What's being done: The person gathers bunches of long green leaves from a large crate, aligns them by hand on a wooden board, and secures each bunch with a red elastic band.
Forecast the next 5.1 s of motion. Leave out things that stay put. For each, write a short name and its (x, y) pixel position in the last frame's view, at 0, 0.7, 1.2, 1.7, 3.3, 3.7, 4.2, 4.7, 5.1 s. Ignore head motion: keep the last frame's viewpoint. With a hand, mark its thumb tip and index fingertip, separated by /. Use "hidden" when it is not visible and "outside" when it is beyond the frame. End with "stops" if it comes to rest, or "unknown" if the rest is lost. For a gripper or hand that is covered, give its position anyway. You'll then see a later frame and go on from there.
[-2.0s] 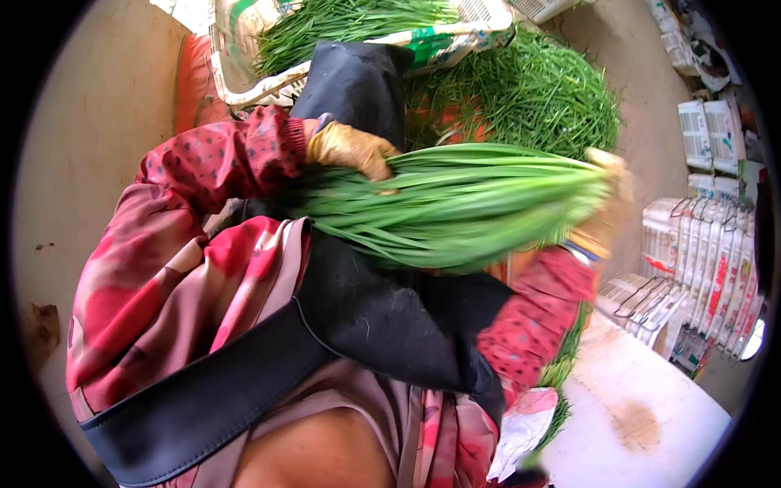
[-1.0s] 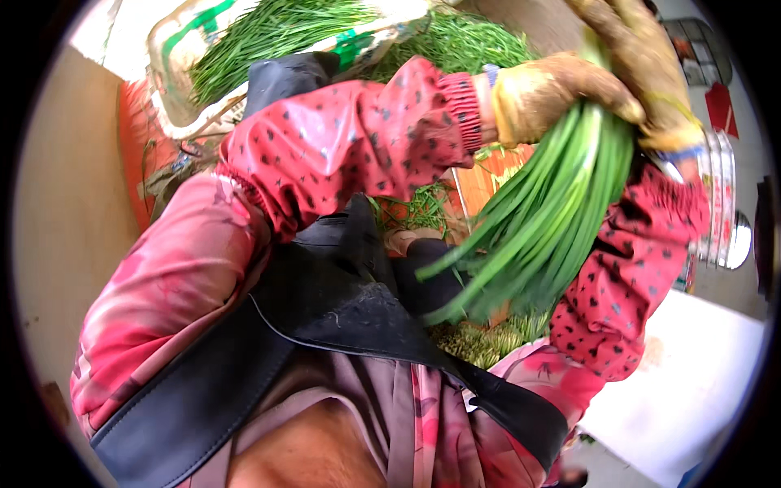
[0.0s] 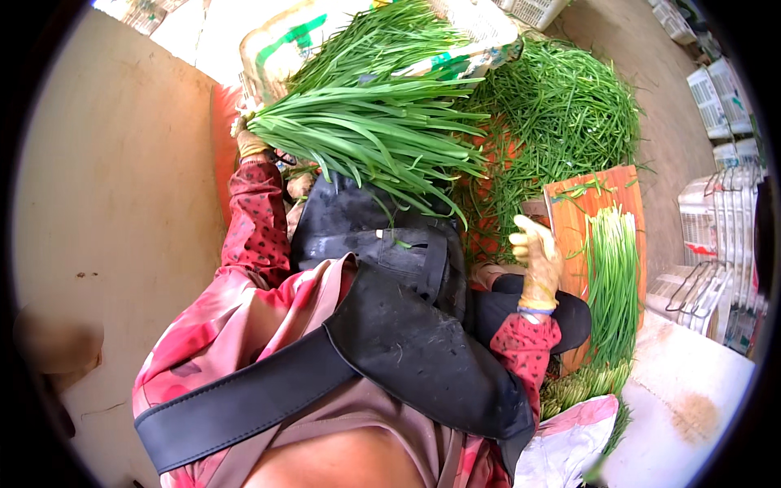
bunch of long green chives: (360, 132) (360, 141) (360, 144) (371, 143) (348, 144) (327, 159) (325, 156) (441, 89) (511, 91)
left hand: (243, 114)/(251, 108) (243, 119)/(249, 117) (237, 121)/(245, 121) (250, 116)/(256, 115) (214, 112)/(232, 92) (211, 103)/(226, 77) (209, 101)/(225, 72) outside (624, 76)/(638, 49)
right hand: (533, 226)/(523, 221) (505, 186)/(499, 187) (515, 144)/(505, 142) (546, 101)/(534, 107) (530, 158)/(515, 158) (488, 172)/(480, 171) (438, 156)/(446, 158) (466, 125)/(495, 77) (565, 184)/(616, 148)

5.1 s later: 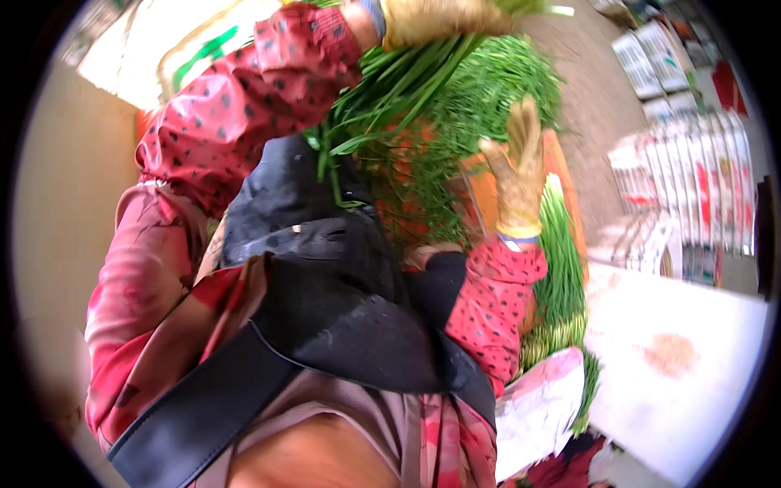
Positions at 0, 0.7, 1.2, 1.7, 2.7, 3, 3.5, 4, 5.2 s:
bunch of long green chives: (409, 73) (680, 290) (587, 238) (542, 233) (538, 240) (536, 247) (551, 256) (554, 256) (560, 255)
left hand: (521, 43)/(537, 18) (718, 281)/(720, 280) (586, 235)/(588, 233) (500, 243)/(502, 240) (537, 234)/(562, 235) (528, 232)/(559, 226) (525, 223)/(559, 217) (521, 227)/(559, 218) (523, 232)/(557, 215)
right hand: (476, 155)/(529, 117) (647, 290)/(679, 285) (582, 268)/(603, 253) (546, 250)/(565, 232) (552, 230)/(553, 221) (548, 227)/(546, 218) (513, 271)/(520, 267) (516, 248)/(511, 247) (544, 232)/(545, 230)

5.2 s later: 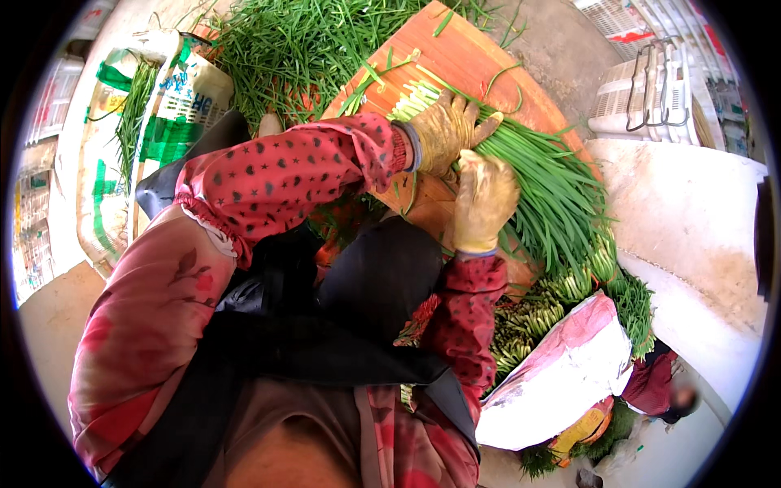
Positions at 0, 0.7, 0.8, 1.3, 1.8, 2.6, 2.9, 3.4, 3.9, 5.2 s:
bunch of long green chives: (525, 171) (510, 168) (513, 169) (507, 171) (507, 169) (504, 172) (508, 173) (526, 190) (508, 179) (609, 134)
red elastic band: hidden (477, 149) (480, 150) (473, 161) (477, 165) (477, 165) (475, 167) (486, 153) (476, 169) hidden
left hand: (453, 162)/(491, 114) (471, 96)/(479, 91) (478, 98)/(484, 93) (481, 114)/(494, 103) (484, 115)/(490, 114) (485, 122)/(490, 121) (494, 119)/(493, 120) (470, 164)/(494, 103) (483, 162)/(502, 133) (506, 174)/(528, 84)
right hand: (468, 162)/(470, 156) (487, 129)/(487, 129) (489, 131)/(487, 131) (483, 126)/(484, 136) (484, 128)/(486, 134) (487, 123)/(487, 128) (484, 126)/(490, 132) (502, 128)/(500, 126) (464, 205)/(444, 198) (521, 166)/(542, 156)

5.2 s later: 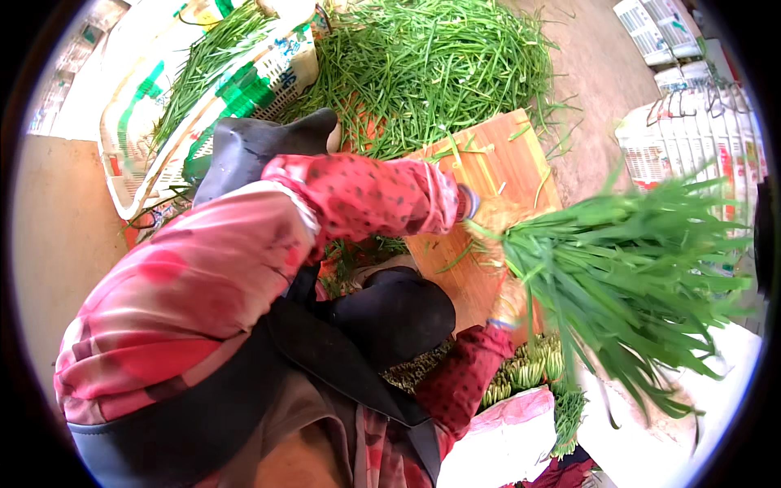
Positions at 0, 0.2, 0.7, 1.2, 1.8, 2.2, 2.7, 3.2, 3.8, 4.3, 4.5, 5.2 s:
bunch of long green chives: (604, 268) (612, 279) (550, 267) (509, 259) (519, 256) (520, 274) (505, 248) stops
red elastic band: hidden hidden (518, 257) (480, 252) (491, 274) (511, 246) (507, 244) (506, 244) (504, 237) (497, 241) stops
left hand: (520, 271)/(564, 212) (515, 280)/(559, 225) (516, 263)/(547, 227) (480, 228)/(487, 230) (462, 264)/(512, 235) (504, 236)/(540, 210) (492, 131)/(489, 100) (494, 211)/(515, 175) (502, 225)/(506, 221) (510, 181)/(513, 186) (475, 104)/(490, 107) (489, 207)/(495, 202)
right hand: (527, 268)/(545, 265) (521, 266)/(540, 264) (500, 263)/(488, 251) (481, 274)/(486, 269) (499, 278)/(492, 273) (550, 236)/(552, 232) (541, 228)/(535, 224) (538, 226)/(534, 223) (533, 221)/(530, 220) stops

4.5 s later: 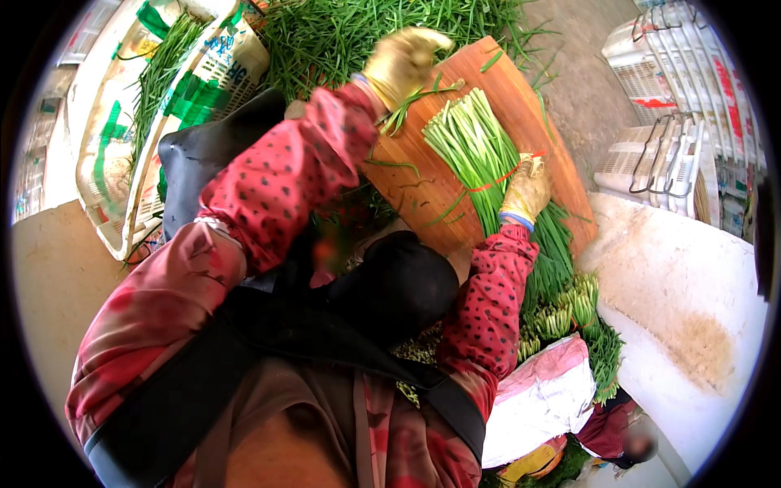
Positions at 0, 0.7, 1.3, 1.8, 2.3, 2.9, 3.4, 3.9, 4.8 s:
bunch of long green chives: (500, 193) (503, 193) (486, 207) (484, 204) (490, 204) (499, 216) (505, 220) (502, 196) (416, 242)
red elastic band: (493, 184) (493, 183) (474, 199) (475, 198) (478, 196) (484, 191) (465, 202) (447, 189) hidden
left hand: (423, 39)/(441, 38) (470, 146)/(475, 139) (471, 84)/(469, 58) (421, 126)/(425, 125) (406, 119)/(408, 122) (454, 182)/(498, 150) (463, 180)/(484, 155) (443, 193)/(455, 179) (328, 225)/(360, 207)
right hand: (528, 156)/(527, 155) (526, 153)/(526, 154) (510, 188)/(506, 182) (514, 188)/(512, 181) (508, 177)/(510, 176) (521, 183)/(521, 173) (455, 225)/(450, 217) (472, 256)/(474, 239) (458, 282)/(474, 258)

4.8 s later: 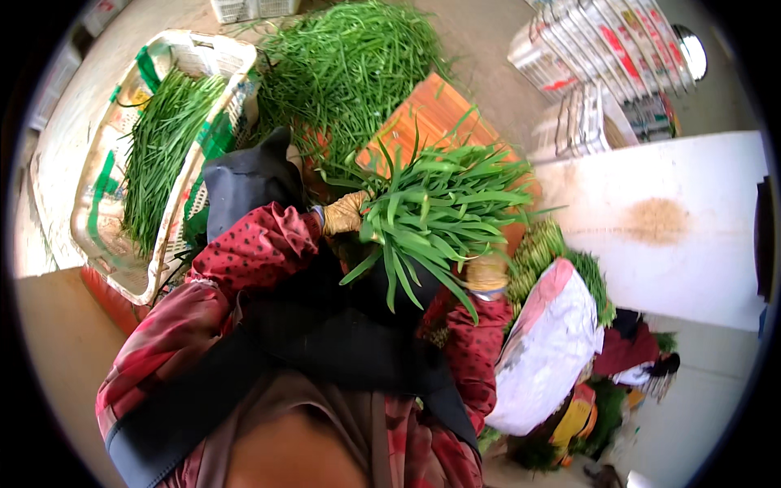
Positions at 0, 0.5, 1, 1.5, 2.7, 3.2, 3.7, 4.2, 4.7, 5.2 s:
bunch of long green chives: (433, 207) (431, 210) (412, 217) (411, 217) (404, 224) (411, 228) (421, 229) (435, 233) (443, 246) (438, 262)
left hand: (370, 212)/(386, 197) (386, 240)/(405, 214) (387, 242)/(405, 217) (389, 242)/(406, 218) (382, 250)/(398, 228) (378, 248)/(392, 227) (380, 226)/(394, 209) (391, 223)/(399, 208) (378, 234)/(395, 199) (370, 233)/(395, 204)
right hand: (468, 224)/(471, 207) (453, 279)/(470, 248) (505, 271)/(502, 259) (525, 326)/(510, 325) (491, 321)/(490, 302) (457, 340)/(447, 342) (446, 334)/(440, 325) (443, 343)/(439, 334) (414, 371)/(401, 371) (514, 327)/(517, 318)

